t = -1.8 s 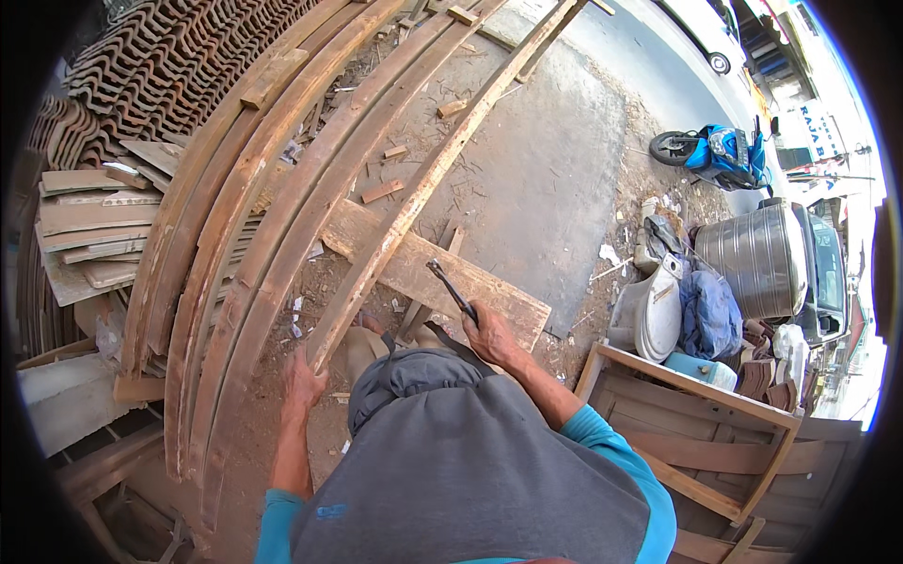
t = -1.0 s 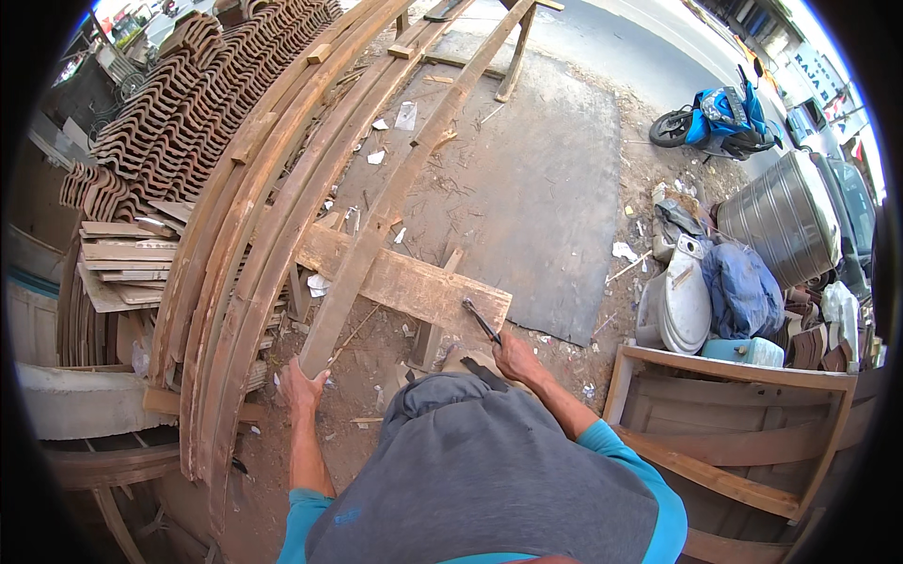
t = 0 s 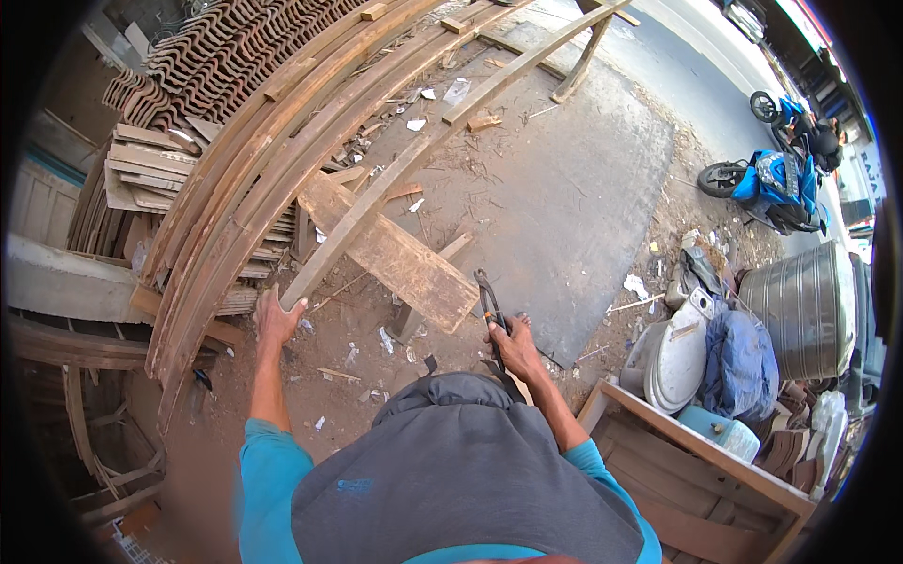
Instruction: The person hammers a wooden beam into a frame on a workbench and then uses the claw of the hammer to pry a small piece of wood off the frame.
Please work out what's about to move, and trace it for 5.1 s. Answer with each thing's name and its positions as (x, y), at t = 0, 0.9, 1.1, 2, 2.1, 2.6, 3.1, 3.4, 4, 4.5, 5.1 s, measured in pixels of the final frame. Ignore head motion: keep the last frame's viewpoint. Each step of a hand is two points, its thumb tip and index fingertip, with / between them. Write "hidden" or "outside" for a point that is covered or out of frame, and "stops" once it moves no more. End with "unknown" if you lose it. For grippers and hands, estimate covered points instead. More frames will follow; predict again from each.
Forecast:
long thin greyish wooden plank: (416, 152) (525, 105) (525, 105) (525, 105) (525, 105) (525, 105) (536, 89) (522, 104) (515, 68) (464, 36) (413, 78)
long brown wooden beam with nailed scrap: (317, 152) (317, 152) (317, 152) (317, 152) (439, 69) (443, 61) (479, 27) stops
long reddish-brown wooden beam: (303, 141) (303, 141) (303, 141) (303, 141) (426, 56) (421, 76) (469, 97) stops
black metal pincers: (492, 306) (624, 211) (622, 160) (613, 189) (602, 163) (600, 128) (589, 67) (573, 60) (560, 20) (501, 3) (512, 0)
left hand: (302, 301)/(277, 282) (419, 248)/(394, 251) (410, 149)/(391, 154) (367, 80)/(353, 99) (367, 78)/(350, 100) (392, 81)/(368, 88) (484, 139)/(456, 116) (467, 149)/(448, 132) (448, 130)/(429, 109) (395, 89)/(373, 68) (391, 78)/(377, 72)
right hand: (491, 323)/(491, 328) (626, 220)/(621, 228) (613, 160)/(611, 171) (607, 191)/(611, 206) (599, 167)/(605, 181) (603, 131)/(605, 138) (585, 49)/(579, 70) (569, 44)/(559, 55) (554, 6)/(548, 17) outside/(491, 3) outside/(503, 3)

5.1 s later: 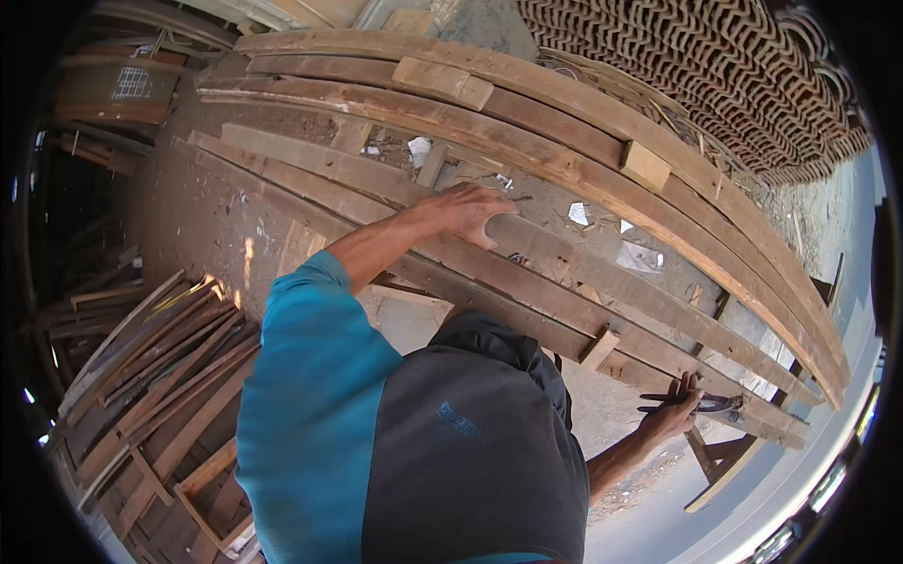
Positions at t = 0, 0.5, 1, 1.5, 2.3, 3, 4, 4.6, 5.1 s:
long thin greyish wooden plank: (543, 251) (562, 252) (587, 267) (578, 244) (606, 212) (606, 212) (606, 212) (606, 212) (621, 235)
black metal pincers: (687, 403) (682, 401) (666, 410) (649, 422) (711, 371) (759, 277) stops
small wooden block: (600, 348) (600, 348) (600, 348) (600, 348) (596, 337) (635, 301) (614, 318) (563, 331) (551, 328)
left hand: (488, 244)/(511, 210) (518, 241)/(536, 209) (554, 218)/(567, 249) (546, 205)/(567, 219) (595, 354)/(585, 322) (633, 322)/(618, 288) (608, 337)/(609, 306) (571, 334)/(563, 302) (548, 195)/(543, 198)
right hand: (704, 392)/(696, 380) (686, 392)/(671, 386) (665, 399)/(652, 392) (645, 412)/(631, 407) (696, 376)/(700, 377) (733, 308)/(748, 300) (734, 323)/(736, 328) (714, 311)/(707, 305) (715, 312)/(707, 304)

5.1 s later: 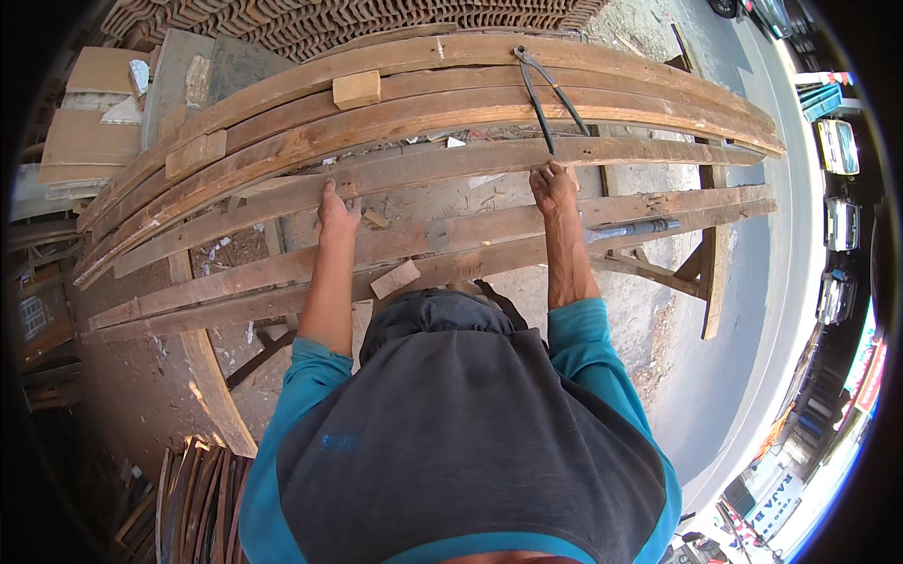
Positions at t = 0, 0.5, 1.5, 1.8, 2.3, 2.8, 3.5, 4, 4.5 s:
long thin greyish wooden plank: (437, 165) (443, 160) (440, 154) (496, 103) stops
long brown wooden beam with nailed scrap: (451, 268) (451, 268) (451, 268) (451, 268) (451, 268) (451, 268) (495, 224) (503, 204) (500, 244)
black metal pincers: (546, 96) (546, 96) (546, 96) (534, 86) (508, 90) stops
claw hammer with dark handle: (628, 230) (628, 230) (628, 230) (628, 230) (628, 230) (616, 233) (584, 276) (567, 341) (532, 419)
small wooden block: (395, 279) (395, 279) (395, 279) (393, 279) (370, 203) (303, 110) (295, 125) stops
left hand: (323, 179)/(330, 184) (310, 181)/(326, 182) (312, 183)/(326, 186) (398, 283)/(380, 257) (376, 216)/(360, 190) (314, 133)/(281, 115) (443, 286)/(447, 252) (442, 264)/(444, 235) (441, 314)/(442, 276)
right hand: (553, 159)/(544, 159) (570, 149)/(556, 150) (570, 158)/(580, 161) (542, 123)/(573, 101) (534, 126)/(532, 86) (622, 223)/(618, 206) (567, 288)/(574, 283) (556, 338)/(554, 346) (520, 423)/(519, 430)

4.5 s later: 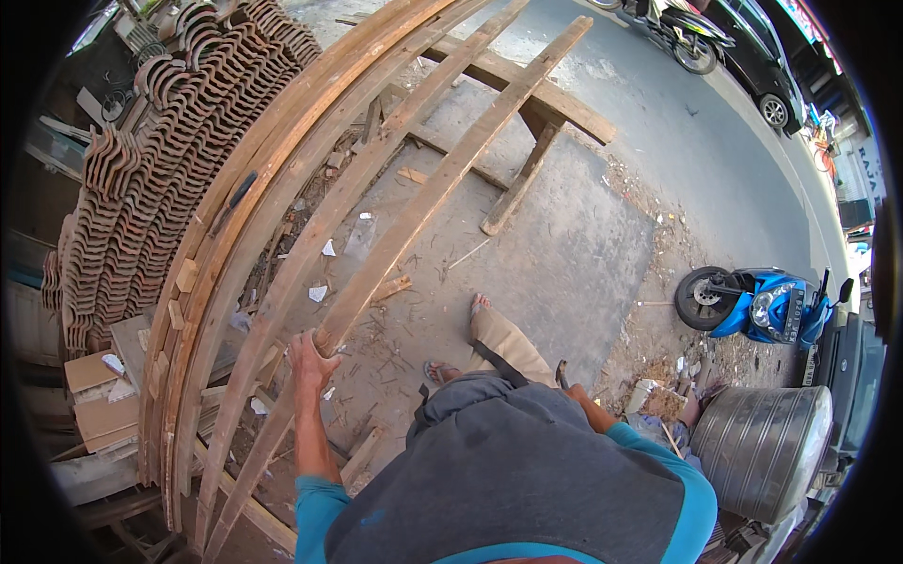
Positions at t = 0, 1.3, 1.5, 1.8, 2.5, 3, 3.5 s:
long brown wooden beam with nailed scrap: (370, 275) (409, 223) (424, 221) (429, 239) (388, 308) (382, 307) (419, 271)
claw hammer with dark handle: (563, 378) (585, 323) (567, 306) (578, 271) hidden hidden (586, 271)
left hand: (339, 357)/(310, 330) (396, 253)/(391, 245) (406, 259)/(402, 238) (413, 268)/(400, 241) (432, 255)/(426, 251) (432, 258)/(427, 254) (388, 319)/(373, 283)
right hand: (556, 391)/(566, 397) (579, 343)/(582, 350) (567, 331)/(571, 336) (574, 288)/(578, 295) (557, 235)/(567, 241) (555, 245)/(565, 249) (578, 282)/(584, 290)

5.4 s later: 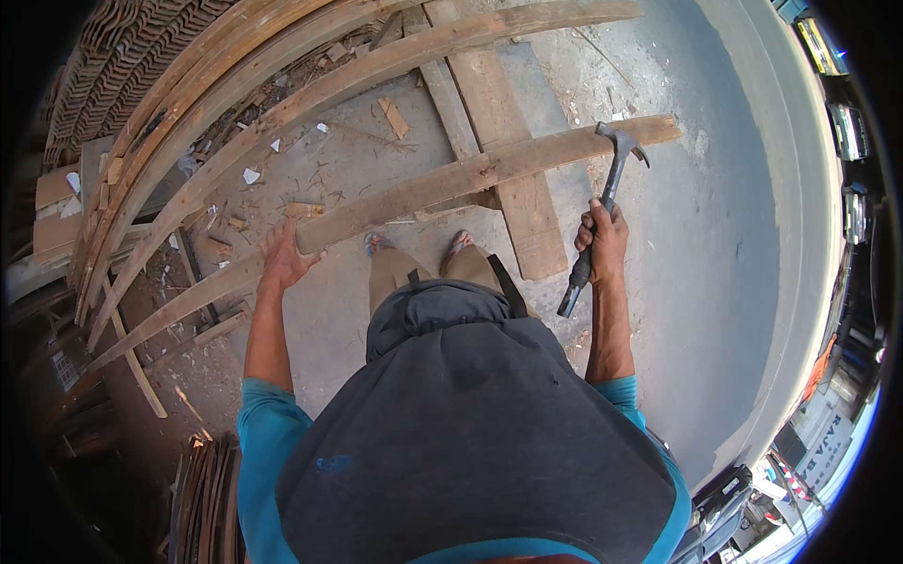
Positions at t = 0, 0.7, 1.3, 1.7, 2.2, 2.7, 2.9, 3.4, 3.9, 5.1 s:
claw hammer with dark handle: (604, 209) (542, 221) (568, 229) (557, 235) (551, 236) (549, 231) (585, 221) (554, 218) (541, 235) (551, 233)
right hand: (590, 202)/(591, 209) (541, 225)/(547, 225) (559, 229)/(562, 235) (551, 232)/(556, 240) (546, 240)/(555, 245) (555, 229)/(561, 236) (569, 224)/(575, 235) (545, 235)/(558, 230) (532, 245)/(545, 243) (556, 233)/(540, 203)

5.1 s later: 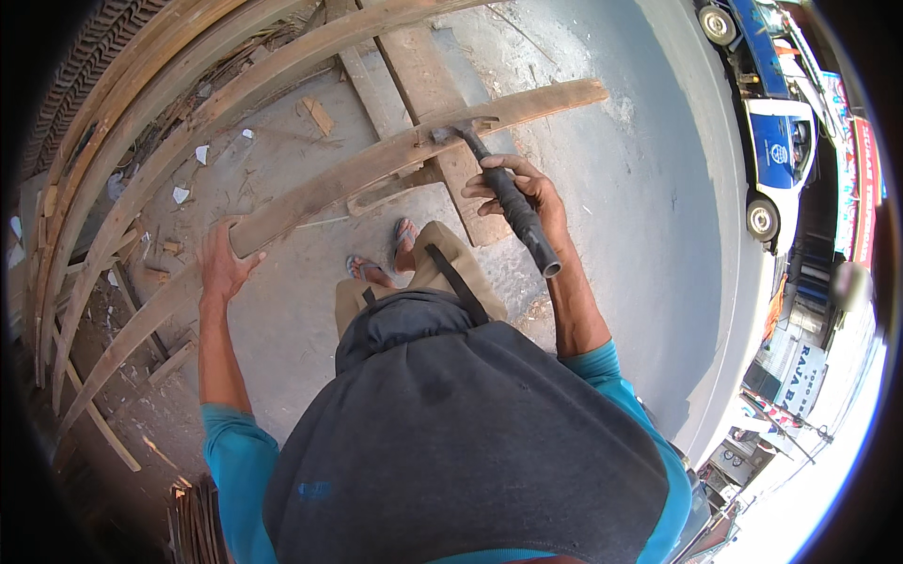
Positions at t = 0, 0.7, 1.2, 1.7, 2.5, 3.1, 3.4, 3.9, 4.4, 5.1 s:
long brown wooden beam with nailed scrap: (310, 197) (311, 202) (310, 201) (312, 205) (308, 205) (322, 189) stops
claw hammer with dark handle: (501, 186) (495, 74) (424, 78) (481, 131) (425, 130) (508, 81) (537, 89) (514, 89) (556, 86) (565, 87)
left hand: (258, 254)/(230, 224) (262, 189)/(246, 210) (256, 188)/(245, 207) (258, 189)/(251, 226) (254, 195)/(245, 213) (266, 181)/(252, 199) (273, 182)/(256, 194) (271, 186)/(258, 201) stops
right hand: (508, 183)/(485, 159) (520, 23)/(511, 31) (388, 27)/(400, 42) (534, 128)/(530, 123) (399, 87)/(425, 100) (537, 7)/(538, 36) (591, 19)/(578, 46) (548, 9)/(544, 40) (604, 15)/(592, 37) (612, 28)/(603, 49)

